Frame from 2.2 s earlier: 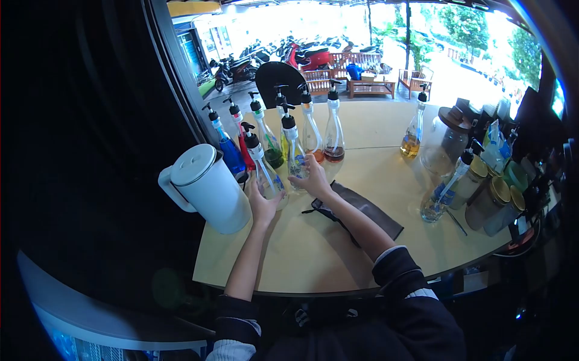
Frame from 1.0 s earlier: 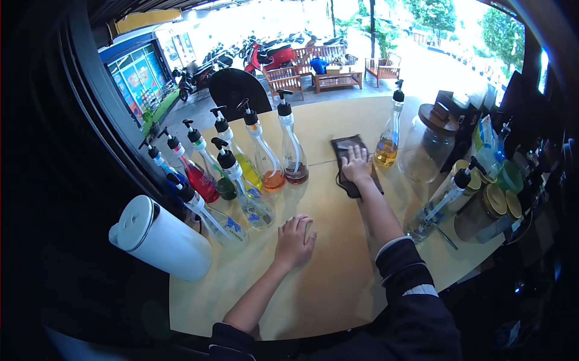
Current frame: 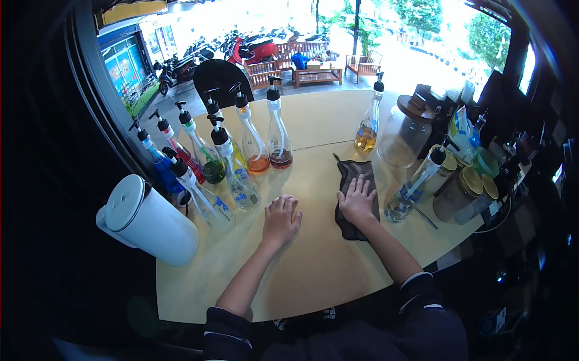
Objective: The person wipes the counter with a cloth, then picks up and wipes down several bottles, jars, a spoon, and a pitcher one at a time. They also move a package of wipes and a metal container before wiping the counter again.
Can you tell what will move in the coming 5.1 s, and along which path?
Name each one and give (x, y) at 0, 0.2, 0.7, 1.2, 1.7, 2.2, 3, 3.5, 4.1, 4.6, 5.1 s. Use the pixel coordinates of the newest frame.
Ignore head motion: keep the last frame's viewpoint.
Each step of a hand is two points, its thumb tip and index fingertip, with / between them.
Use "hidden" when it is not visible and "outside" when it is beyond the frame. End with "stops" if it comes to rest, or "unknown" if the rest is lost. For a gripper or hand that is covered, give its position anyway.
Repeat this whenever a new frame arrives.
dark gray cloth: (356, 199) (344, 175) (341, 199) (310, 234) stops
pump bottle of clear syrup with blue stripe: (412, 190) (412, 190) (412, 190) (412, 190) (412, 190) (410, 188) (314, 132) (303, 129) stops
left hand: (299, 211)/(294, 198) (299, 210)/(294, 198) (297, 213)/(296, 202) (252, 228)/(248, 217) (327, 220)/(327, 205) (331, 210)/(328, 199) (327, 207)/(323, 199) (327, 205)/(322, 198) (328, 206)/(322, 198) (325, 205)/(320, 196) (225, 224)/(217, 218)
right hand: (339, 189)/(354, 174) (328, 166)/(338, 152) (331, 199)/(329, 179) (299, 254)/(283, 239) (401, 203)/(416, 188) (403, 187)/(416, 174) (306, 130)/(319, 119) (294, 127)/(312, 115) (297, 149)/(311, 134) (306, 142)/(312, 141) (216, 211)/(212, 184)

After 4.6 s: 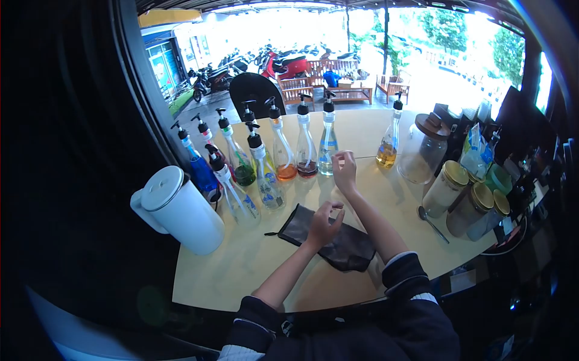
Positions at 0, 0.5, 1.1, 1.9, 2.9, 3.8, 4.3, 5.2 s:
pump bottle of white syrup: (236, 195) (232, 188) (282, 188) (355, 144) (351, 142) stops
clear pump bottle with blue patches: (266, 177) (266, 177) (266, 177) (265, 173) (264, 172) (377, 168) (383, 159) (373, 143)
left hand: (343, 211)/(339, 203) (252, 215)/(246, 208) (249, 195)/(235, 186) (285, 188)/(263, 173) (284, 188)/(263, 174) (392, 185)/(373, 167) (360, 209)/(346, 193) unknown
right hand: (330, 153)/(336, 153) (244, 206)/(244, 182) (272, 205)/(285, 179) (345, 148)/(359, 136) (344, 163)/(358, 147) (372, 197)/(385, 174) (373, 181)/(387, 165) (369, 170)/(383, 160)

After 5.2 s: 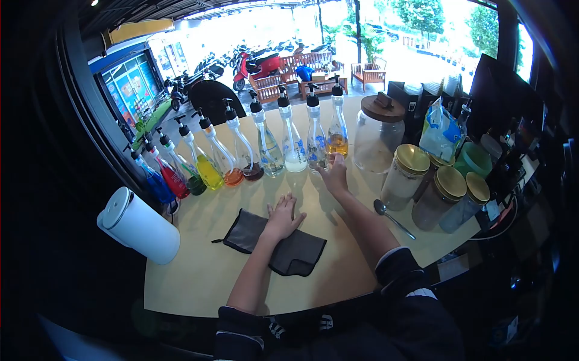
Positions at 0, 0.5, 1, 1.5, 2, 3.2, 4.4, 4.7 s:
dark gray cloth: (277, 245) (277, 245) (277, 245) (277, 245) (277, 245) (253, 227) (208, 293) (328, 230)
right hand: (316, 165)/(331, 153) (313, 160)/(329, 152) (311, 158)/(328, 151) (311, 159)/(329, 151) (312, 175)/(322, 164) (231, 233)/(224, 217) (193, 307)/(181, 293) (303, 226)/(309, 209)

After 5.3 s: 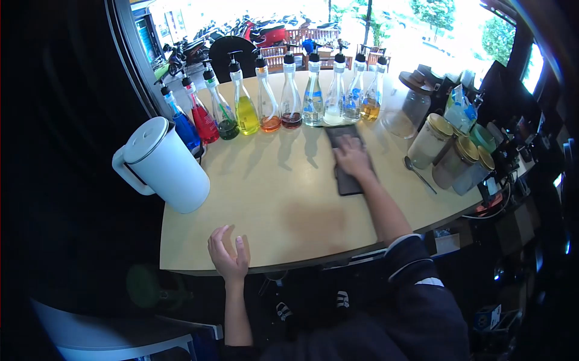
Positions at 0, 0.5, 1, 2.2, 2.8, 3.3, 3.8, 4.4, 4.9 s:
dark gray cloth: (350, 160) (338, 226) (415, 211) (457, 180) (463, 208) (506, 224) (475, 201) (502, 212) (474, 237)
gold-lidded jar of white powder: (474, 171) (474, 171) (474, 171) (474, 171) (474, 171) (475, 172) (468, 167) (479, 193) (455, 214)
left hand: (239, 236)/(226, 226) (231, 239)/(222, 229) (348, 232)/(345, 219) (466, 164)/(458, 149) (474, 199)/(468, 192) (481, 197)/(473, 174) (474, 185)/(461, 162) (484, 216)/(479, 186) (460, 235)/(460, 193)
right hand: (335, 148)/(339, 135) (329, 240)/(318, 221) (419, 227)/(416, 212) (474, 167)/(472, 156) (495, 181)/(496, 178) (507, 223)/(526, 224) (490, 182)/(496, 172) (517, 202)/(516, 190) (483, 196)/(475, 186)

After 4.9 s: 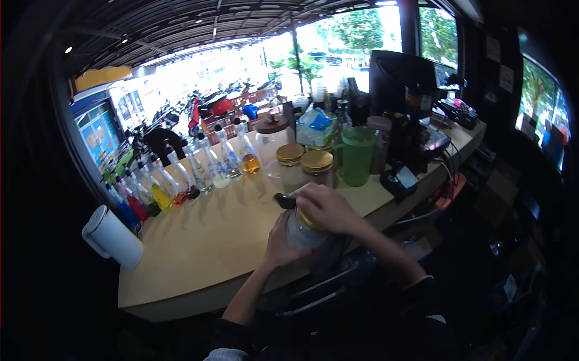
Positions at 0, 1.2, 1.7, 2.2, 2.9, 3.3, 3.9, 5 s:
dark gray cloth: (326, 245) (206, 265) (235, 237) (235, 237) (235, 237) (238, 251) (275, 232) (377, 205)
gold-lidded jar of white powder: (306, 229) (155, 233) (153, 232) (140, 214) stops
gold-lidded jar of pinkish-brown powder: (318, 171) (318, 171) (318, 171) (318, 171) (318, 171) (318, 171) (318, 171) (333, 194)
left hand: (313, 248)/(295, 208) (172, 241)/(147, 229) (160, 245)/(140, 229) (145, 255)/(138, 247) (147, 256)/(140, 245) (184, 240)/(179, 227) (266, 198)/(268, 197) (344, 205)/(326, 177)
right hand: (301, 201)/(295, 195) (193, 234)/(190, 238) (167, 254)/(163, 219) (140, 230)/(145, 207) (146, 226)/(152, 204) (206, 232)/(207, 223) (287, 195)/(279, 195) (375, 194)/(377, 174)

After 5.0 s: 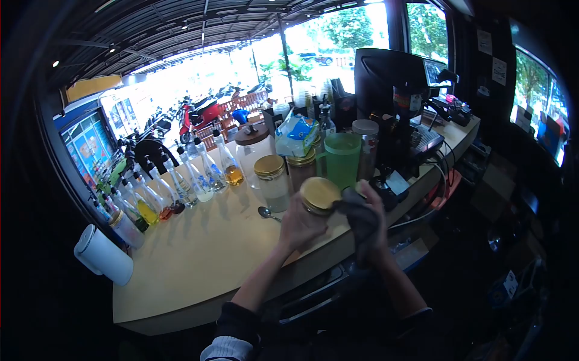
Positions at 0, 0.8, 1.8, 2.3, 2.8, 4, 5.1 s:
dark gray cloth: (360, 222) (309, 233) (304, 232) (273, 240) (212, 242) (207, 251) (207, 251)
gold-lidded jar of pinkish-brown powder: (315, 209) hidden (264, 205) (243, 221) (204, 257) (127, 246) (121, 244)
left hand: (326, 222)/(306, 192) (299, 227)/(301, 211) (286, 214)/(252, 198) (268, 223)/(231, 207) (219, 259)/(196, 237) (127, 276)/(116, 268) (134, 272)/(126, 263)
right hand: (356, 213)/(359, 190) (298, 200)/(297, 200) (310, 214)/(292, 208) (273, 229)/(273, 211) (191, 251)/(184, 237) (129, 259)/(135, 235) (136, 257)/(139, 245)

